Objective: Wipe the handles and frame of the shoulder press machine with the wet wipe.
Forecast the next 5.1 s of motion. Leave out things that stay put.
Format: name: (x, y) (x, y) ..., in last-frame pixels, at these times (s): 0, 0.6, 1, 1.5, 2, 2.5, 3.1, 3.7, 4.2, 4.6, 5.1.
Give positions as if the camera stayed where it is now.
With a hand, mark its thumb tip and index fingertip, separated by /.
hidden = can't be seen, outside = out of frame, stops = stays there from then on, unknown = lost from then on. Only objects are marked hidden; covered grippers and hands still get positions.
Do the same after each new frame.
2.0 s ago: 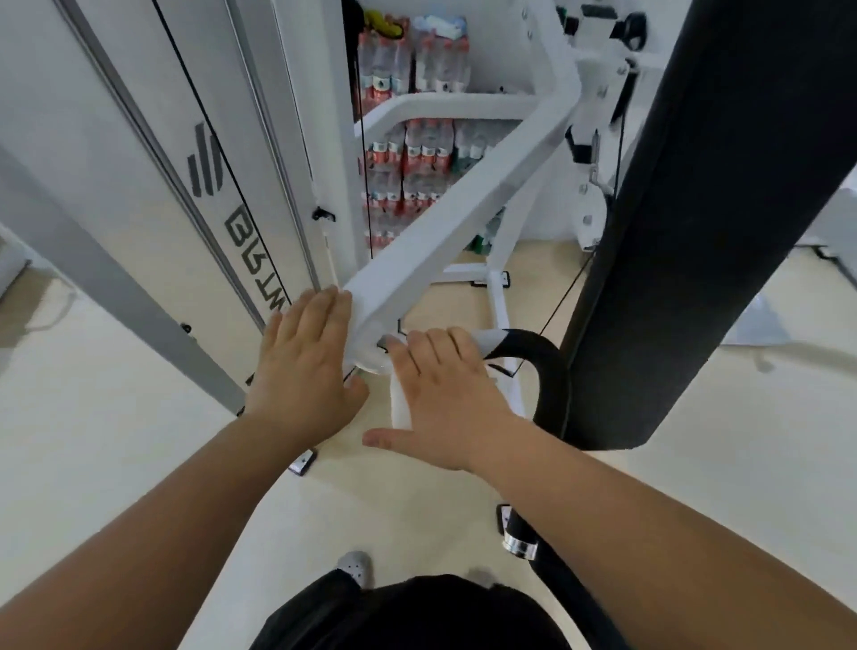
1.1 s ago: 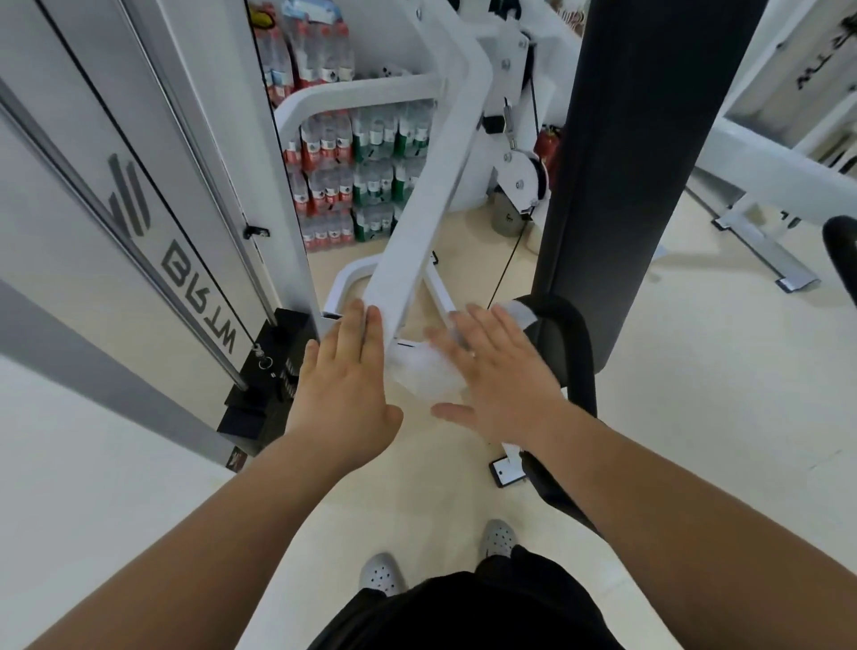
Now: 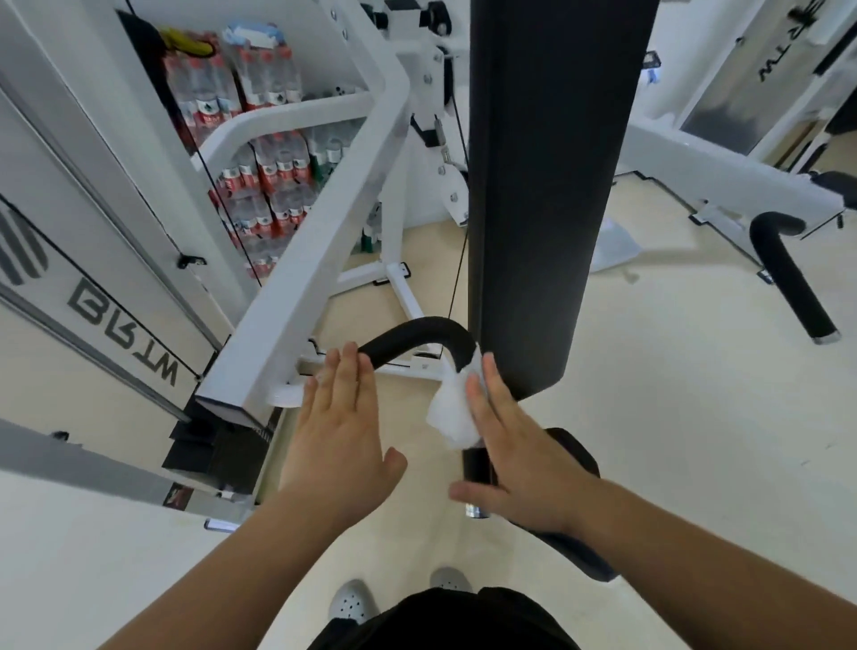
white wet wipe: (455, 405) (462, 401) (456, 373) (460, 377) (363, 373) (227, 344) (213, 379) (217, 339) (258, 301) (257, 341) (327, 200)
left hand: (400, 434)/(355, 344) (407, 448)/(358, 347) (392, 446)/(359, 348) (363, 436)/(354, 349) (229, 356)/(234, 329) (187, 354)/(208, 368) (146, 369)/(211, 377) (155, 365)/(209, 370) (170, 359)/(206, 369) (201, 334)/(223, 342) (288, 227)/(294, 224)
right hand: (445, 487)/(478, 369) (447, 487)/(470, 356) (440, 412)/(457, 313) (440, 449)/(435, 354) (344, 382)/(355, 317) (195, 363)/(236, 288) (173, 413)/(224, 347) (186, 366)/(223, 293) (209, 332)/(264, 257) (239, 393)/(245, 302) (311, 227)/(311, 186)

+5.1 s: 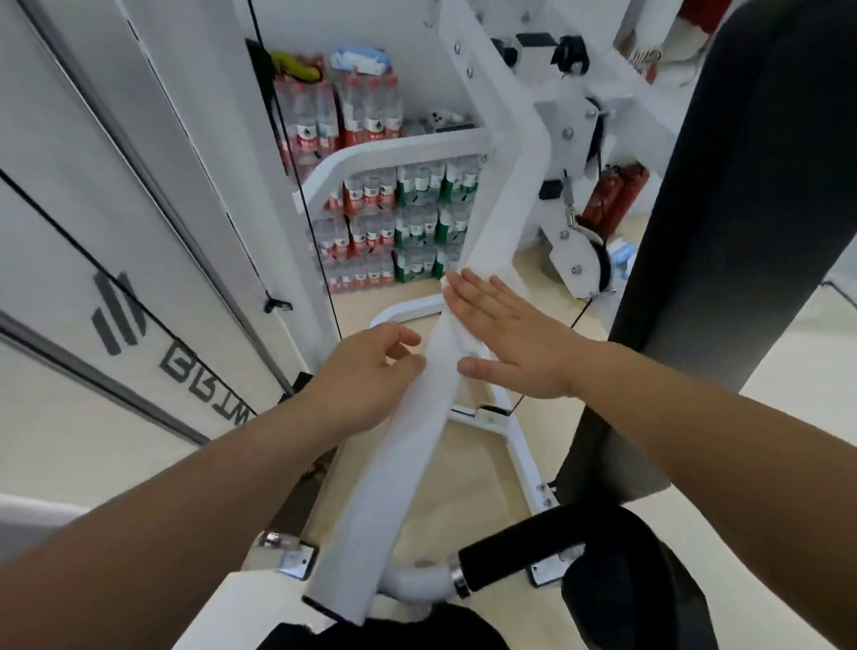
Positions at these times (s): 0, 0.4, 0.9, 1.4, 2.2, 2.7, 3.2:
white wet wipe: (471, 315) (530, 210) (551, 138) (559, 136) hidden hidden hidden
left hand: (422, 347)/(425, 337) (469, 258)/(464, 262) (491, 207)/(485, 233) (491, 208)/(482, 236) (496, 212)/(486, 234) (497, 209)/(484, 232) (485, 226)/(486, 244)
right hand: (456, 359)/(447, 286) (492, 251)/(482, 211) (477, 156)/(511, 133) (482, 139)/(523, 117) (523, 160)/(550, 166) (540, 138)/(555, 147) (489, 302)/(510, 262)

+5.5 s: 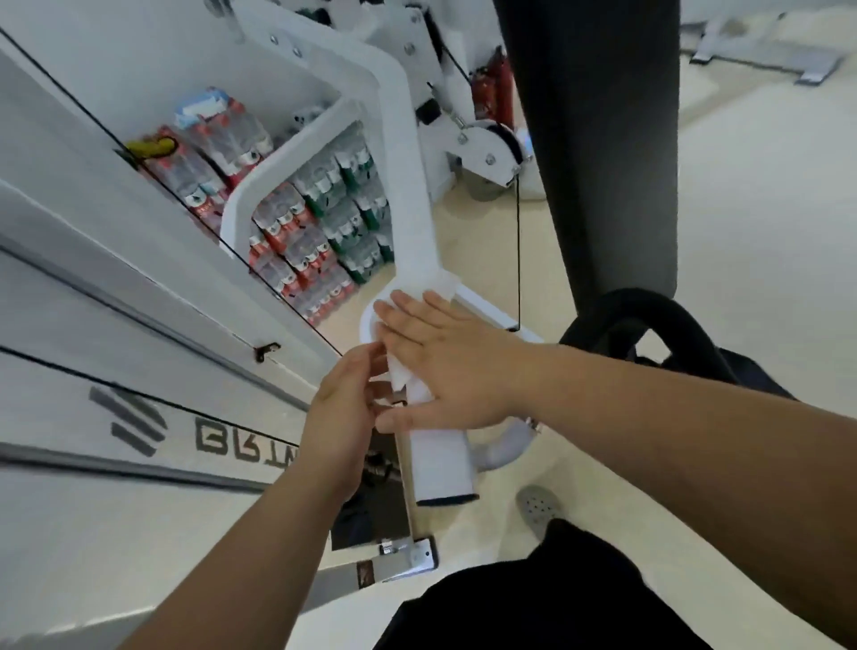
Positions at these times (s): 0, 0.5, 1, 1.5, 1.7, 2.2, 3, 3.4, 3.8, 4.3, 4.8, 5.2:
white wet wipe: (412, 335) (384, 385) (412, 374) (423, 431) (416, 413) (385, 353) (387, 385) hidden hidden hidden hidden hidden
left hand: (368, 348)/(393, 344) (338, 378)/(344, 348) (443, 419)/(394, 364) (432, 504)/(399, 444) (416, 468)/(394, 404) (375, 390)/(396, 336) (403, 446)/(414, 373) (369, 344)/(394, 287) (411, 317)/(426, 287) (362, 149)/(395, 151) (367, 87)/(393, 100) (366, 151)/(382, 125)
right hand: (380, 416)/(378, 313) (374, 436)/(365, 330) (423, 404)/(396, 323) (423, 411)/(377, 337) (425, 407)/(379, 334) (389, 336)/(392, 280) (402, 366)/(391, 297) (407, 252)/(413, 200) (397, 171)/(403, 137) (398, 146)/(403, 107) (406, 144)/(407, 116) (401, 138)/(401, 112)

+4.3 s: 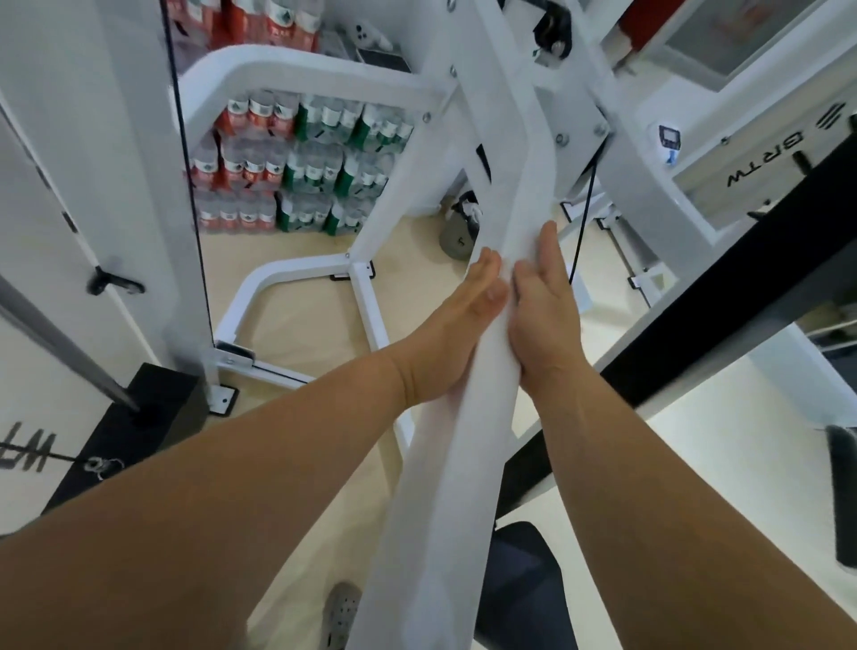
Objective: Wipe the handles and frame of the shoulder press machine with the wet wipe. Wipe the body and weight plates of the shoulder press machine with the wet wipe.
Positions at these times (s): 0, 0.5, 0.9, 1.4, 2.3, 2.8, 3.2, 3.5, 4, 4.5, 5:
left hand: (517, 271)/(502, 253) (538, 167)/(525, 183) (486, 237)/(534, 239) (532, 144)/(544, 180) (507, 518)/(473, 426) outside outside unknown
right hand: (520, 263)/(547, 219) (516, 254)/(533, 221) (521, 249)/(535, 215) (519, 252)/(534, 217) (526, 253)/(525, 233) (364, 478)/(372, 359) outside unknown

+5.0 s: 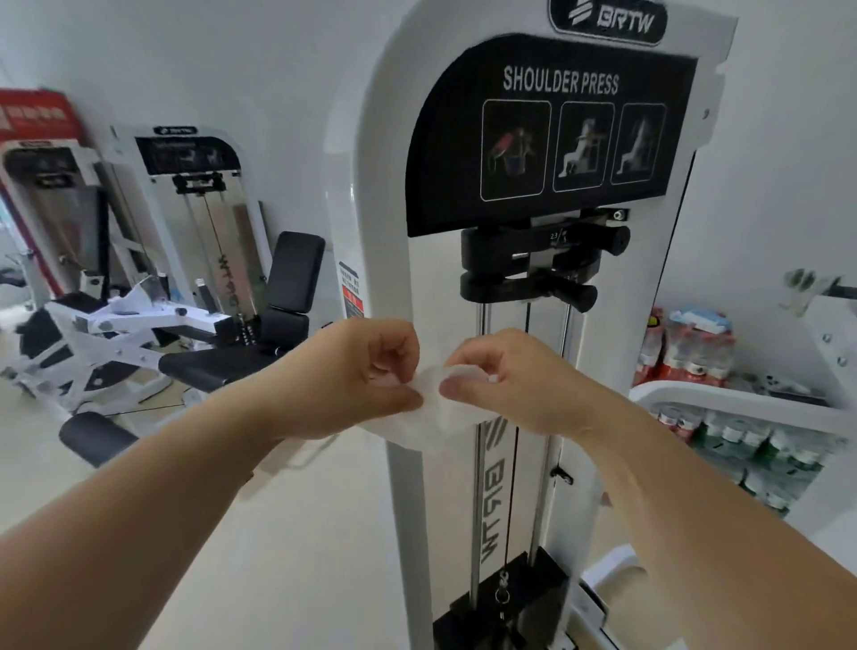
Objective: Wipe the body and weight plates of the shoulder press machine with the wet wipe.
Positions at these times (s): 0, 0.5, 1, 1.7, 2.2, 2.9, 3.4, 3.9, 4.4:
white wet wipe: (428, 413) (442, 304) (453, 257) (388, 127) (396, 148) (393, 125) (523, 68) (556, 59) (552, 82)
left hand: (417, 397)/(407, 382) (377, 300)/(373, 304) (421, 254)/(383, 222) (397, 105)/(321, 85) (403, 126)/(394, 84) (428, 186)/(377, 65) (348, 143)/(362, 119) (344, 135)/(365, 115) (348, 135)/(367, 118)
right hand: (440, 381)/(443, 387) (470, 262)/(454, 280) (429, 197)/(447, 237) (412, 57)/(470, 87) (430, 87)/(426, 71) (396, 109)/(420, 60) (419, 51)/outside (470, 19)/outside (513, 27)/(578, 1)

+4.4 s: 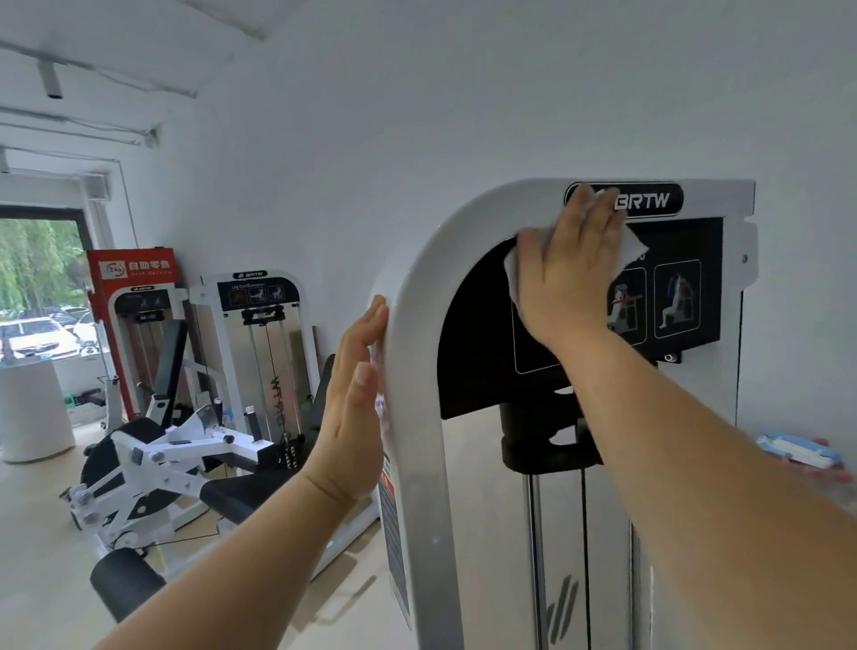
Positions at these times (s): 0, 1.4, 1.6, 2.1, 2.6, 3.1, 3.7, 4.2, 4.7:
white wet wipe: (576, 257) (548, 264) (624, 223) (623, 290) (651, 257) (682, 241) (677, 287) (711, 331) (755, 437)
left hand: (376, 346)/(397, 308) (488, 272)/(478, 214) (514, 258)/(497, 196) (510, 267)/(497, 202) (563, 251)/(579, 190) (626, 270)/(613, 194) (638, 293)/(621, 191) (651, 297)/(631, 188) (656, 336)/(659, 258)
right hand: (531, 221)/(591, 191) (509, 290)/(535, 211) (606, 210)/(651, 157) (595, 265)/(657, 259) (615, 228)/(674, 215) (698, 203)/(746, 188) (662, 271)/(716, 261) (695, 314)/(739, 307) (743, 419)/(753, 435)

